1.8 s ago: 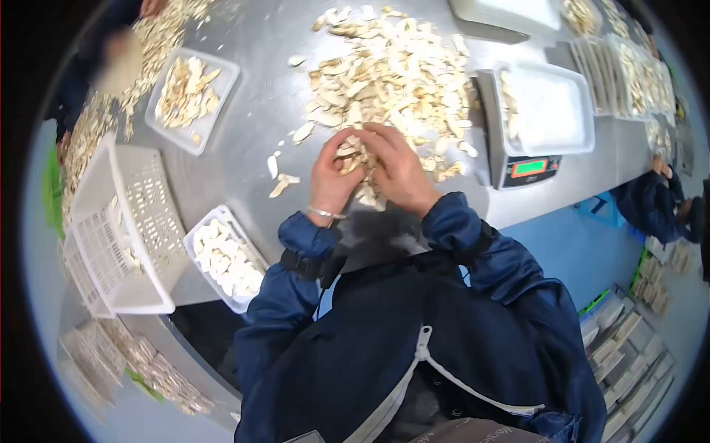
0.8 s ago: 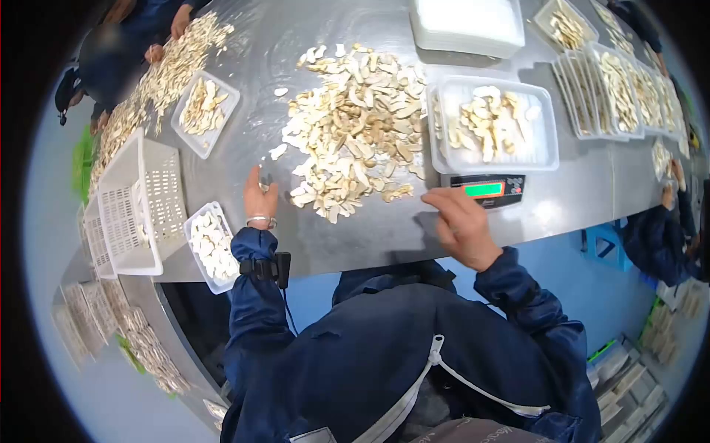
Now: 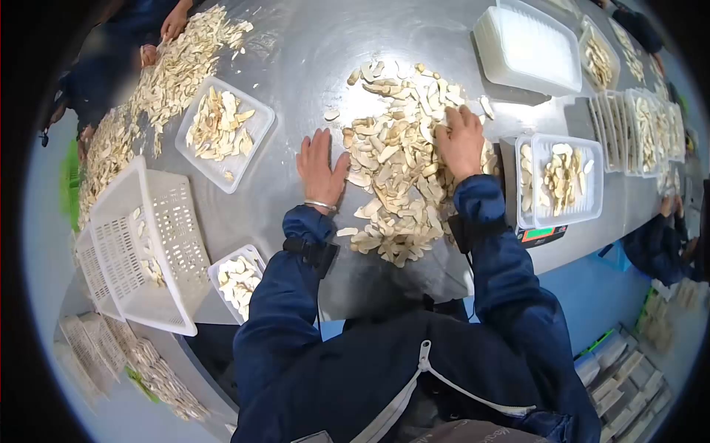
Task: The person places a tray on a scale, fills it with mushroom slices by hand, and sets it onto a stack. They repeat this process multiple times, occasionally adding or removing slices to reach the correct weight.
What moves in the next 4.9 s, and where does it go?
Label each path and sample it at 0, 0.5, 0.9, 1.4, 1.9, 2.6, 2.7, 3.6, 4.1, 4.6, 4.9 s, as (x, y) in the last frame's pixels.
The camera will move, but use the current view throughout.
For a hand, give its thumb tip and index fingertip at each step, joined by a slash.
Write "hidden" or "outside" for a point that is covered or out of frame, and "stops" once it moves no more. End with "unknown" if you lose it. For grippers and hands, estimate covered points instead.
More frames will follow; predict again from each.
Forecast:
pile of mushroom slices: (399, 161) (397, 165) (405, 171) (402, 181) (421, 145) (421, 145) (421, 145) (421, 145) (416, 170) (429, 154) (429, 154)
handful of mushroom slices: hidden hidden hidden hidden (389, 211) (498, 201) (548, 192) (570, 187) hidden hidden hidden
left hand: (346, 158)/(327, 133) (349, 111)/(334, 89) (381, 158)/(382, 135) (335, 245)/(321, 193) (389, 234)/(382, 182) (514, 231)/(509, 178) (552, 219)/(559, 167) (397, 291)/(362, 265) (403, 256)/(366, 218) (354, 231)/(377, 215) (368, 223)/(393, 212)
right hand: (441, 128)/(452, 110) (440, 120)/(447, 88) (410, 164)/(399, 134) (449, 250)/(444, 209) (417, 226)/(402, 186) (525, 228)/(540, 191) (565, 218)/(585, 189) (496, 274)/(488, 250) (429, 251)/(419, 214) (402, 257)/(386, 240) (433, 286)/(418, 269)

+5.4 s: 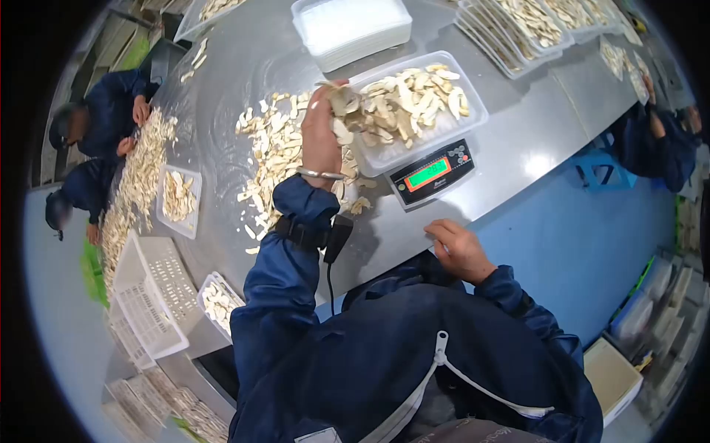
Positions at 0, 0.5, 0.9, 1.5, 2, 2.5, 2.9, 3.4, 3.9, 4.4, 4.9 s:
handful of mushroom slices: (344, 107) (346, 98) (327, 154) (374, 99) hidden hidden hidden hidden hidden hidden hidden
left hand: (324, 92)/(345, 81) (328, 80)/(350, 79) (315, 132)/(333, 136) (366, 70)/(377, 89) (368, 126)/(360, 110) (374, 111)/(366, 110) (319, 180)/(339, 174) (277, 208)/(271, 197) (376, 126)/(373, 112) (382, 117)/(375, 111) (343, 143)/(368, 135)
right hand: (440, 241)/(431, 230) (450, 234)/(441, 224) (428, 246)/(417, 238) (462, 219)/(455, 207) (427, 132)/(425, 123) (440, 106)/(432, 101) (345, 203)/(334, 184) (465, 134)/(460, 128) (414, 125)/(408, 115) (420, 118)/(422, 114) (380, 150)/(377, 136)

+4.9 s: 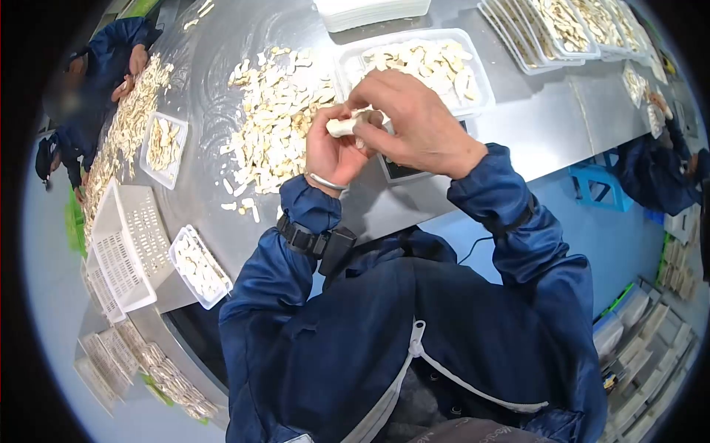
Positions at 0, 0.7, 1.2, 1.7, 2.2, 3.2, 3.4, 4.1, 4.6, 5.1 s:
few mushroom slices: (349, 125) (254, 217) (289, 152) (323, 134) (259, 183) (251, 189) (250, 192) hidden hidden hidden
left hand: (333, 103)/(362, 98) (246, 202)/(252, 193) (273, 139)/(300, 124) (303, 127)/(330, 110) (255, 177)/(263, 164) (242, 178)/(256, 170) (240, 179)/(249, 169) (319, 152)/(307, 123) (416, 101)/(405, 65) (400, 93)/(380, 56)
right hand: (370, 113)/(369, 98) (495, 153)/(495, 148) (479, 129)/(476, 122) (353, 156)/(333, 136) (393, 89)/(379, 67) (512, 124)/(504, 113) (508, 122)/(501, 112) (434, 100)/(423, 61) (460, 98)/(447, 82) (499, 67)/(494, 54)

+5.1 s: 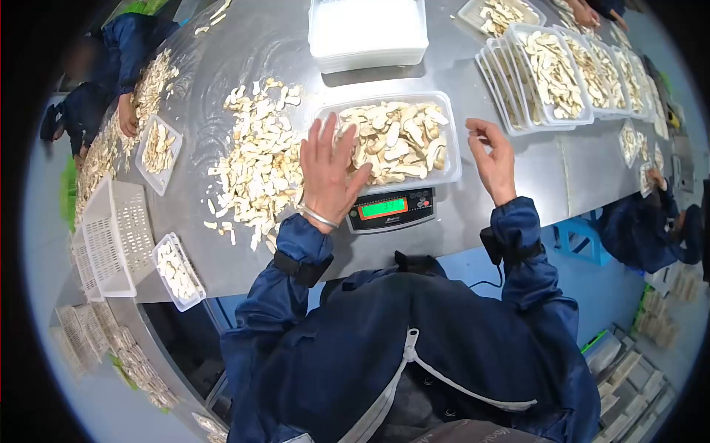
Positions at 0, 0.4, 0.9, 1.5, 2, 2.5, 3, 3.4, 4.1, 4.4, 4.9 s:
clear plastic tray: (388, 141) (386, 142) (378, 148) (389, 159) (524, 175) (633, 155) (664, 178) (677, 153) (652, 94) (645, 88) (645, 88)
left hand: (364, 163)/(349, 126) (326, 170)/(309, 148) (312, 168)/(306, 147) (314, 166)/(318, 145) (341, 190)/(353, 165) (466, 177)/(468, 176) (484, 196)/(475, 180) (516, 191)/(502, 172) (523, 190)/(506, 174) (524, 190)/(506, 172) (526, 191)/(513, 172)
right hand: (472, 139)/(471, 123) (458, 139)/(449, 134) (450, 148)/(448, 139) (457, 173)/(455, 171) (547, 240)/(549, 237) (631, 210)/(631, 206) (657, 213)/(655, 212) (671, 174)/(670, 174) (654, 116)/(652, 114) (653, 116)/(650, 115) (680, 140)/(676, 132)

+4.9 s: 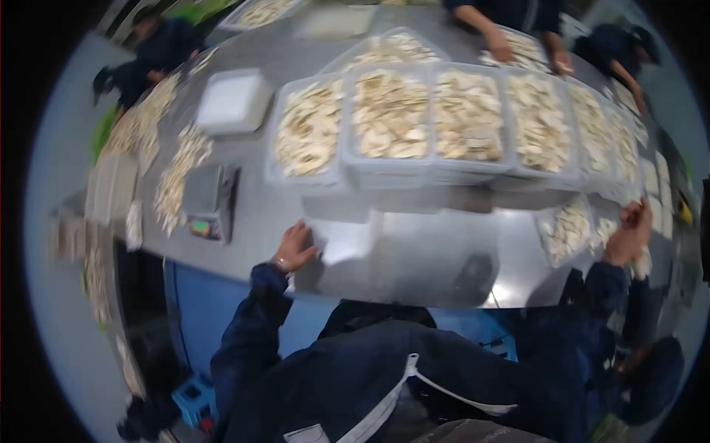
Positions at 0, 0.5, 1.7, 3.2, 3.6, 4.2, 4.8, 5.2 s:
left hand: (313, 250)/(306, 229) (253, 308)/(255, 308) (162, 254)/(165, 253) (158, 224)/(158, 229) (157, 222)/(157, 228) (158, 222)/(159, 227) (158, 222)/(161, 221) (153, 208)/(147, 200)
right hand: (646, 211)/(641, 197) (306, 270)/(307, 267) (187, 206)/(193, 205) (181, 230)/(184, 219) (188, 226)/(189, 211) (205, 220)/(208, 208) (190, 185)/(196, 169) (183, 167)/(185, 151)

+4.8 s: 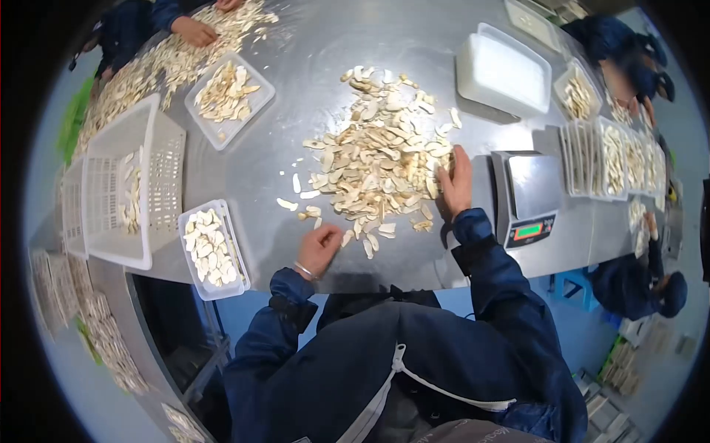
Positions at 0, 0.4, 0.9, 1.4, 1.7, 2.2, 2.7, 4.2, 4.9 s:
clear plastic tray: (510, 69) (510, 69) (510, 69) (510, 69) (510, 69) (513, 65) (506, 75) (312, 243) (316, 221)
pile of mushroom slices: (383, 153) (370, 156) (377, 152) (370, 171) stops
left hand: (338, 237)/(337, 233) (292, 210)/(269, 196) (346, 155)/(329, 129) (289, 164)/(272, 141) (292, 162)/(273, 141) (291, 164)/(275, 145) (286, 201)/(274, 182) (305, 284)/(296, 264) (300, 259)/(297, 243)
right hand: (441, 170)/(457, 147) (448, 140)/(465, 116) (392, 120)/(397, 93) (387, 70)/(386, 48) (345, 120)/(327, 103) (475, 79)/(487, 72) (479, 103)/(481, 98) (500, 124)/(488, 105) (572, 180)/(560, 181)

